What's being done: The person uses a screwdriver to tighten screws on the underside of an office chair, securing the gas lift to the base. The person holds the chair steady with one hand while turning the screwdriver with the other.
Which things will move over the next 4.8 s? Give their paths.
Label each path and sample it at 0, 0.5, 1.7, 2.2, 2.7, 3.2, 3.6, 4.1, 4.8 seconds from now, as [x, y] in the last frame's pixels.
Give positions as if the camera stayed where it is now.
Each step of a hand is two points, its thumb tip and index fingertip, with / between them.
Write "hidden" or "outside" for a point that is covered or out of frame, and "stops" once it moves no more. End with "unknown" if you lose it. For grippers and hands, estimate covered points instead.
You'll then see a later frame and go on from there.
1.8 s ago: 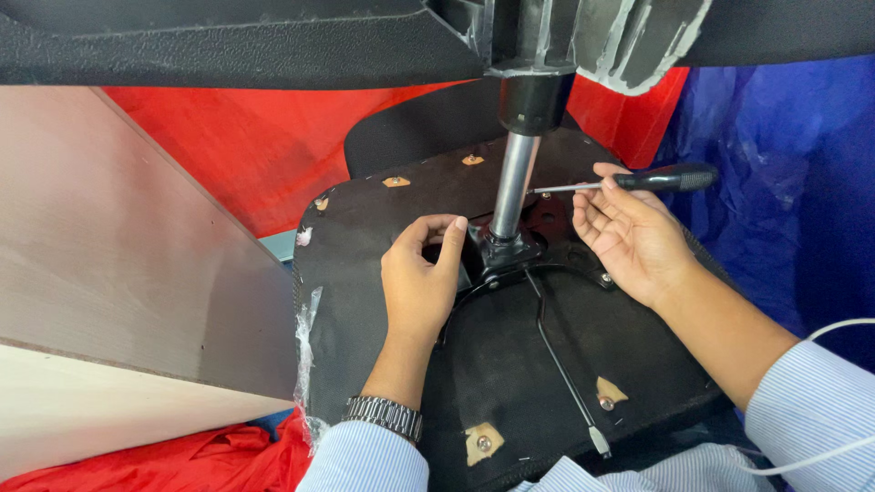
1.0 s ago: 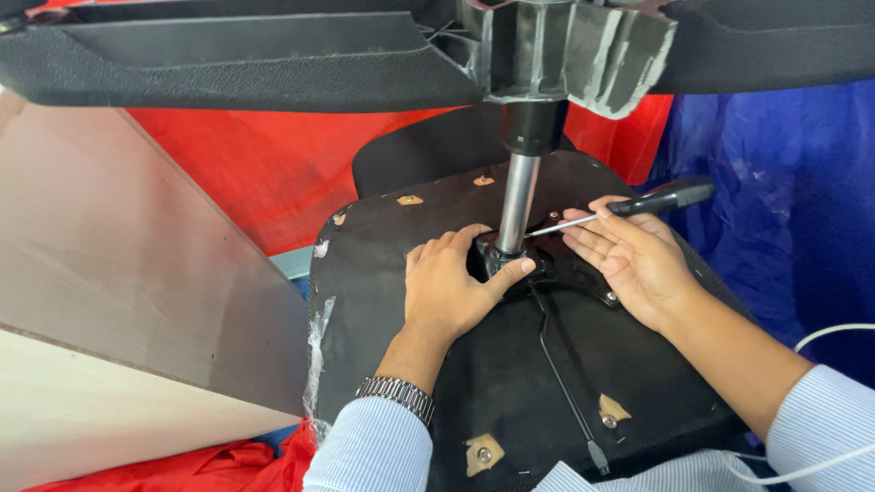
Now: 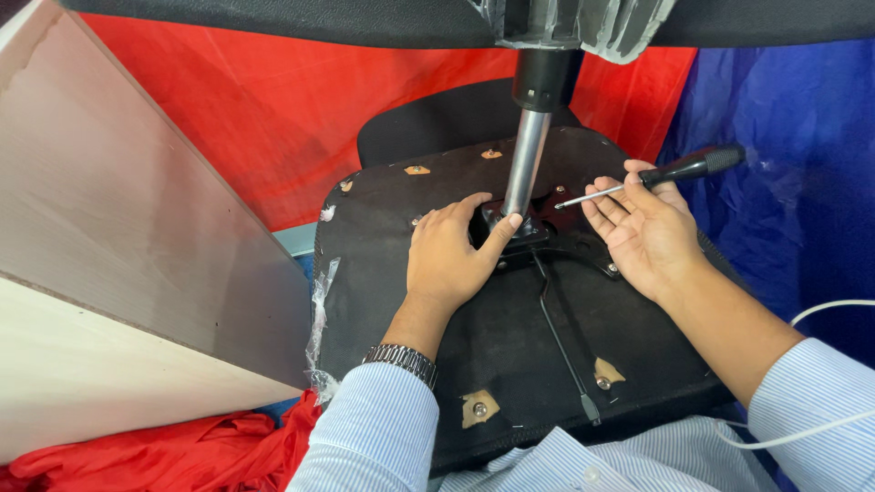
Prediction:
black-handled screwdriver: [656, 175] [671, 168] [666, 142] [657, 144] [654, 145] [655, 143] [649, 145] [641, 142] [633, 127]
left hand: [521, 220]/[484, 202] [470, 191]/[484, 195] [473, 211]/[481, 199] stops
right hand: [632, 176]/[631, 166] [643, 167]/[650, 151] [636, 141]/[645, 125] [626, 145]/[632, 124] [626, 144]/[629, 122] [626, 146]/[633, 121] [621, 146]/[625, 123] [613, 146]/[615, 121] [607, 135]/[610, 111]

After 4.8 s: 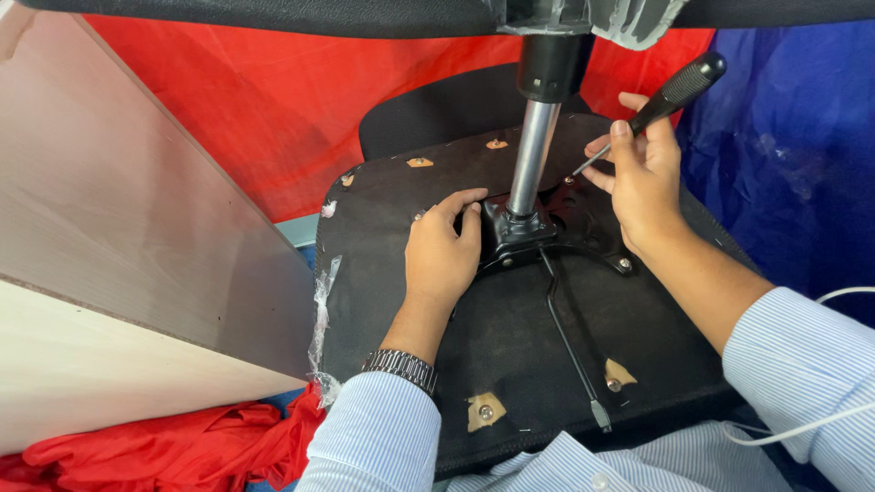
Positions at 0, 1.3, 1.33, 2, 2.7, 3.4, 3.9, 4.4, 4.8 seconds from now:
black-handled screwdriver: [644, 118] [627, 109] [628, 108] [627, 103] [613, 118] [598, 127] [601, 127] stops
left hand: [475, 205]/[483, 193] [476, 205]/[484, 193] [476, 204]/[484, 192] [476, 204]/[482, 190] [474, 207]/[482, 193] [524, 108]/[447, 47] [518, 13]/outside [548, 116]/[440, 65] [551, 189]/[525, 186]
right hand: [616, 126]/[619, 101] [600, 125]/[599, 105] [598, 124]/[597, 107] [601, 98]/[592, 108] [590, 127]/[602, 95] [575, 139]/[579, 123] [577, 140]/[582, 125] [580, 136]/[585, 120] [588, 136]/[623, 86]

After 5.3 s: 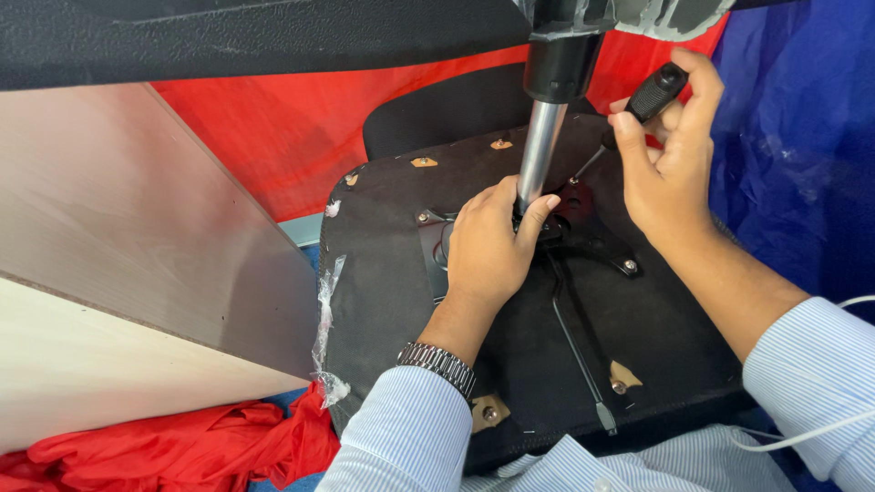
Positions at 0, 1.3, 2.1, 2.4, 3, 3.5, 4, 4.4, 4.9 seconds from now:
right hand: [623, 120]/[681, 68] [630, 107]/[650, 71] [629, 120]/[651, 81] [648, 115]/[664, 75] [628, 112]/[648, 79] [649, 102]/[657, 68] [656, 102]/[658, 70] [651, 99]/[656, 64] [660, 103]/[650, 70]

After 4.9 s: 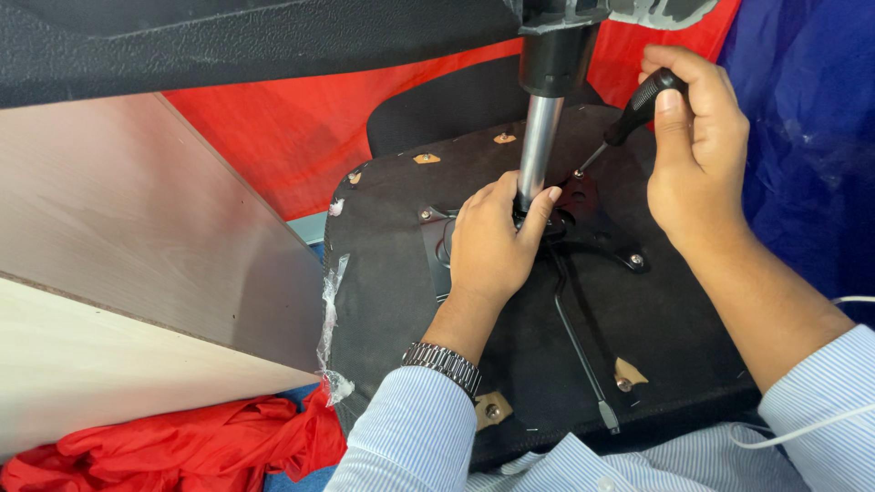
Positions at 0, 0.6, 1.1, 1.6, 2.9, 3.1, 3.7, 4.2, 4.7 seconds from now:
black-handled screwdriver: [626, 123] [623, 125] [626, 125] [627, 125] [653, 134] [654, 124] [646, 105] [634, 114] [630, 109]
right hand: [664, 94]/[653, 59] [648, 86]/[646, 64] [672, 80]/[658, 55] [665, 89]/[658, 57] [692, 78]/[702, 49] [642, 116]/[678, 71] [610, 121]/[623, 80] [595, 130]/[607, 93] [613, 116]/[593, 116]

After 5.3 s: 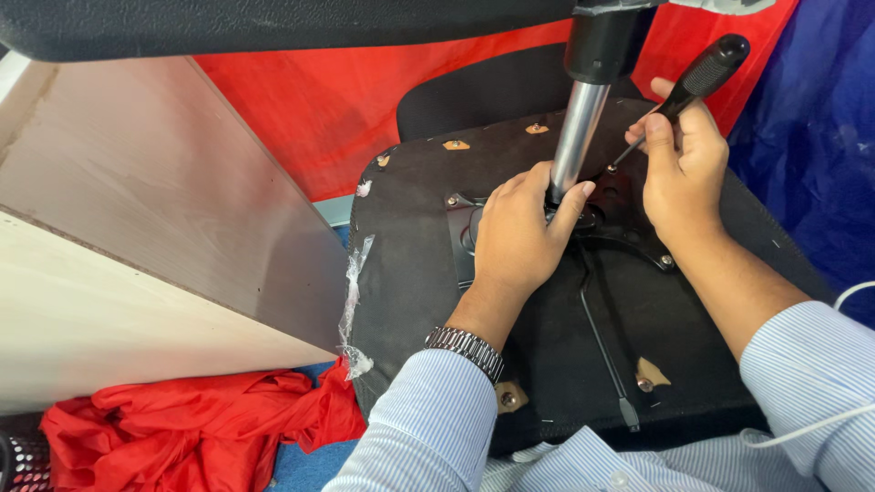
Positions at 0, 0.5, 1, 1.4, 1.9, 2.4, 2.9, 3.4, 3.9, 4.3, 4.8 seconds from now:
right hand: [652, 115]/[653, 92] [673, 112]/[666, 106] [657, 109]/[655, 89] [655, 115]/[645, 112] [657, 115]/[646, 121] [654, 123]/[684, 85] [646, 115]/[666, 76] [655, 121]/[667, 91] [660, 113]/[657, 118] [660, 128]/[713, 74] [660, 116]/[691, 76]

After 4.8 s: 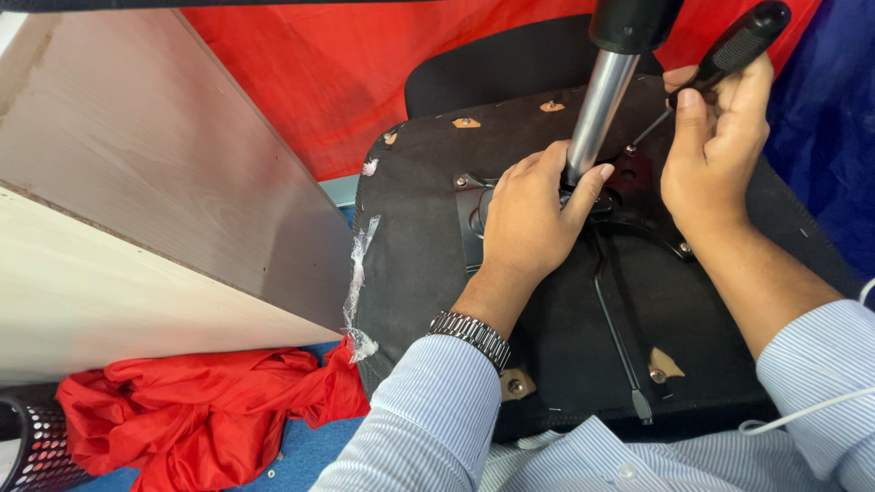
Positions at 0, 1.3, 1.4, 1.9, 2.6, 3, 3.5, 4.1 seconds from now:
right hand: [688, 93]/[725, 49] [682, 88]/[703, 83] [676, 86]/[701, 73] [686, 95]/[720, 44] [681, 91]/[714, 55] [675, 93]/[694, 80] [687, 87]/[702, 74] [669, 89]/[692, 70]

